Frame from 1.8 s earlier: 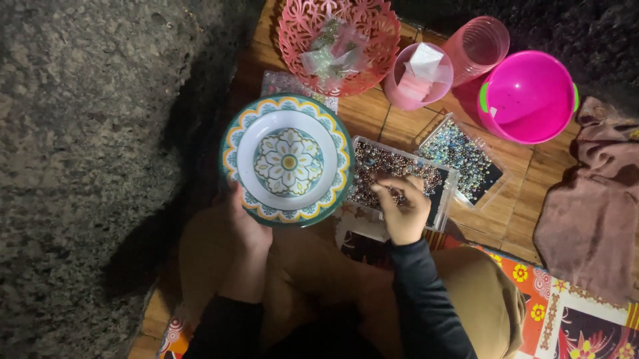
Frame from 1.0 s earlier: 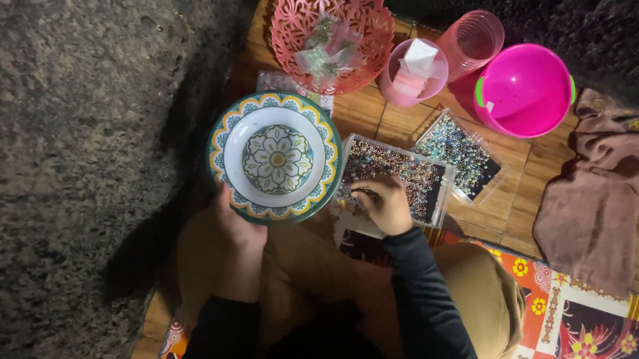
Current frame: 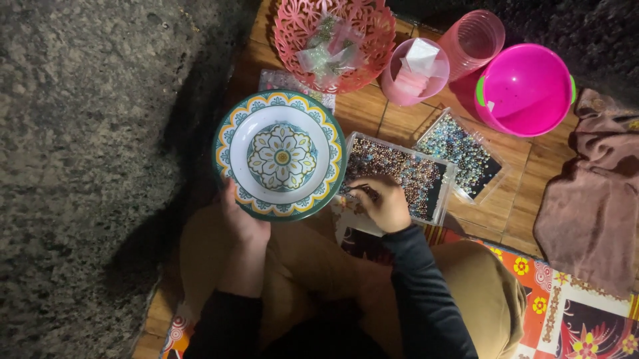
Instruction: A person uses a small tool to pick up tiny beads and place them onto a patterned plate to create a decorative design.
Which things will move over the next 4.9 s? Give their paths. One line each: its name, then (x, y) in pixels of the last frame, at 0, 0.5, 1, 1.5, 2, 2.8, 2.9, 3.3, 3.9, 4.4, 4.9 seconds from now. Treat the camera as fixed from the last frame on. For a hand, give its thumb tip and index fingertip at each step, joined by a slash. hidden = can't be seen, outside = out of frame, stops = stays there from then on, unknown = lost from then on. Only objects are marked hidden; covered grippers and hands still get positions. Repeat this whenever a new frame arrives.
patterned plate with green rim: (282, 157) (281, 156) (282, 156) (302, 167) (280, 156) (284, 156) (284, 155) (286, 157) (288, 156) (287, 156) (280, 154)
small thin metal tweezers: (354, 187) (354, 187) (358, 182) (362, 177) (361, 187) (360, 187) (361, 187) (368, 181) (360, 184) (368, 177) (368, 179)
left hand: (225, 174)/(237, 169) (227, 172)/(232, 165) (227, 170)/(241, 163) (249, 166)/(261, 164) (225, 169)/(240, 162) (229, 170)/(244, 164) (231, 170)/(244, 164) (230, 166)/(245, 161) (232, 166)/(247, 160) (233, 170)/(248, 163) (225, 168)/(238, 162)
right hand: (351, 191)/(352, 186) (351, 192)/(351, 185) (358, 188)/(358, 183) (360, 185)/(367, 176) (360, 192)/(359, 184) (359, 193)/(358, 187) (359, 192)/(359, 187) (367, 186)/(367, 181) (360, 189)/(358, 183) (365, 182)/(366, 177) (364, 184)/(368, 176)

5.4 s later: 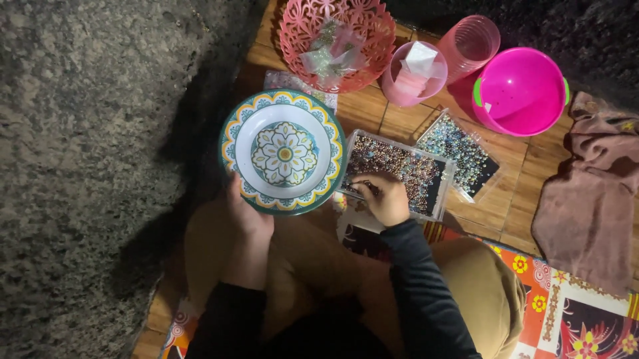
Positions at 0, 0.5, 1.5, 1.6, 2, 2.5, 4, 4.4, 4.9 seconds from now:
patterned plate with green rim: (285, 153) (296, 159) (287, 154) (287, 153) (289, 158) (284, 154) (288, 156) stops
small thin metal tweezers: (355, 182) (359, 180) (356, 184) (357, 184) (367, 177) (374, 172) (362, 182) (364, 183) (367, 176)
left hand: (230, 169)/(244, 161) (244, 164)/(259, 160) (232, 165)/(247, 160) (231, 165)/(248, 160) (236, 168)/(251, 162) (230, 171)/(242, 164) (233, 166)/(248, 160) stops
right hand: (354, 186)/(354, 183) (357, 181)/(359, 177) (355, 190)/(355, 184) (356, 189)/(356, 185) (363, 183)/(366, 177) (371, 175)/(376, 170) (365, 184)/(362, 179) (364, 184)/(362, 182) (363, 181)/(369, 174)

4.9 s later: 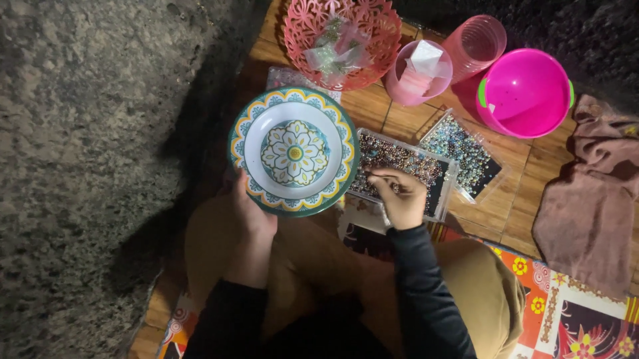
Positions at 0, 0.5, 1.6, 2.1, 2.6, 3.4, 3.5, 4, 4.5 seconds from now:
patterned plate with green rim: (295, 153) (282, 148) (316, 162) (316, 163) (317, 163) (295, 148) (282, 136) (266, 89) (262, 91)
small thin metal tweezers: (369, 175) (380, 166) (360, 174) (359, 174) (359, 176) (414, 175) (440, 170) (423, 171) (410, 174)
left hand: (236, 165)/(252, 157) (225, 165)/(241, 153) (257, 165)/(268, 157) (258, 165)/(271, 158) (259, 167)/(271, 160) (242, 159)/(248, 152) (230, 156)/(240, 144) (210, 124)/(221, 107) (210, 133)/(216, 113)
right hand: (366, 179)/(372, 173) (376, 168)/(382, 163) (362, 176)/(364, 175) (363, 177)/(365, 174) (362, 177)/(362, 176) (411, 174)/(413, 177) (434, 168)/(438, 167) (423, 170)/(423, 171) (408, 172)/(411, 174)

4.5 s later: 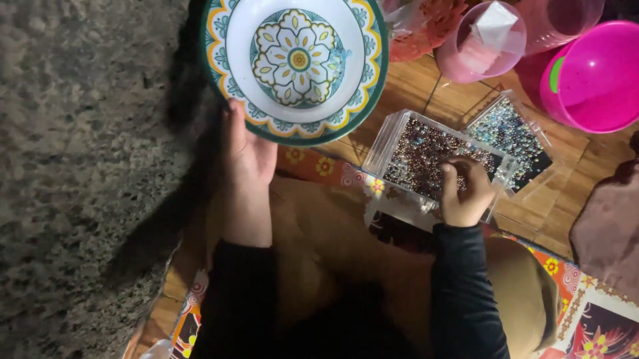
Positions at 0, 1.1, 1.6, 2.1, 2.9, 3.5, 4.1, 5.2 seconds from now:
patterned plate with green rim: (297, 57) (417, 177) (410, 240) (357, 203) (336, 137) (343, 142) (338, 144) (336, 143)
small thin metal tweezers: (447, 164) hidden (501, 198) (481, 207) (427, 174) (424, 177) (421, 175) (412, 170)
left hand: (234, 104)/(241, 81) (373, 185)/(370, 161) (353, 241)/(368, 218) (300, 221)/(310, 207) (275, 156)/(289, 141) (280, 162)/(292, 145) (278, 162)/(290, 149) (273, 160)/(287, 144)
right hand: (446, 161)/(449, 163) (521, 168)/(523, 175) (525, 207)/(524, 202) (494, 214)/(491, 207) (421, 179)/(432, 177) (419, 179)/(428, 178) (415, 178)/(424, 177) (410, 173)/(418, 173)

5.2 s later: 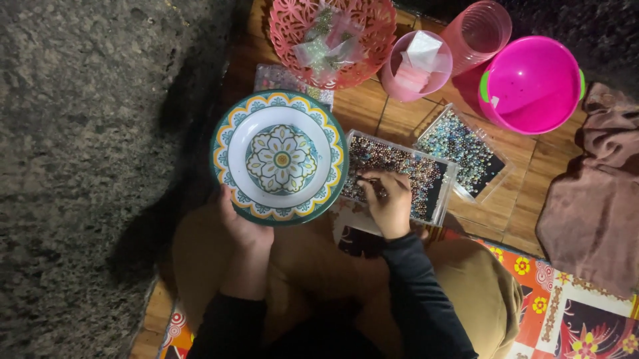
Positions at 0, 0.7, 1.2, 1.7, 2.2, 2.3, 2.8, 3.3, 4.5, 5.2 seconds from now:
patterned plate with green rim: (282, 159) (303, 165) (274, 154) (274, 154) (295, 159) (287, 157) (273, 155) (276, 156) (278, 155) (290, 160)
small thin metal tweezers: (361, 178) (362, 187) (358, 174) (354, 173) (353, 185) (368, 174) (350, 181) (363, 177) (350, 186) (362, 183)
left hand: (217, 180)/(235, 164) (241, 174)/(257, 164) (212, 179)/(229, 163) (213, 181)/(229, 166) (230, 174)/(247, 161) (223, 177)/(241, 163) (211, 185)/(228, 166) (217, 183)/(233, 166) (214, 185)/(231, 166) (231, 183)/(247, 171)
right hand: (360, 182)/(367, 181) (361, 185)/(372, 188) (356, 176)/(363, 176) (350, 175)/(358, 175) (353, 182)/(360, 184) (366, 174)/(375, 175) (348, 184)/(358, 185) (362, 178)/(370, 178) (347, 187)/(350, 183) (361, 182)/(371, 183)

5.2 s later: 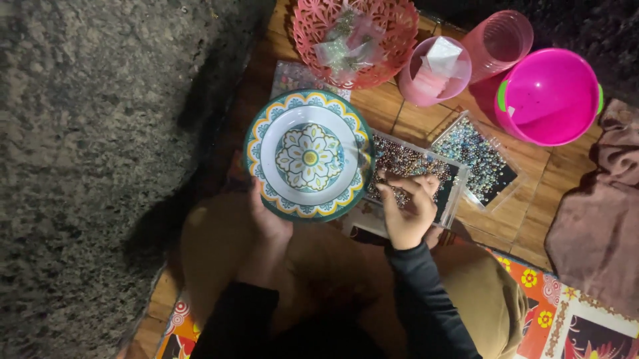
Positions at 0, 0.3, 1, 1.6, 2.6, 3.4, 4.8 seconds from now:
patterned plate with green rim: (310, 157) (304, 155) (302, 153) (306, 153) (300, 152) (298, 152) (334, 160)
small thin metal tweezers: (380, 182) (404, 175) (375, 184) (379, 179) (373, 182) (369, 184) (474, 172)
left hand: (252, 176)/(267, 165) (243, 173)/(263, 161) (241, 174)/(259, 160) (247, 170)/(265, 160) (240, 173)/(257, 158) (240, 175)/(257, 159) (280, 161)/(294, 157)
right hand: (379, 181)/(390, 183) (401, 175)/(411, 172) (374, 186)/(375, 183) (380, 178)/(387, 177) (373, 183)/(377, 181) (367, 187)/(374, 186) (468, 177)/(473, 173)

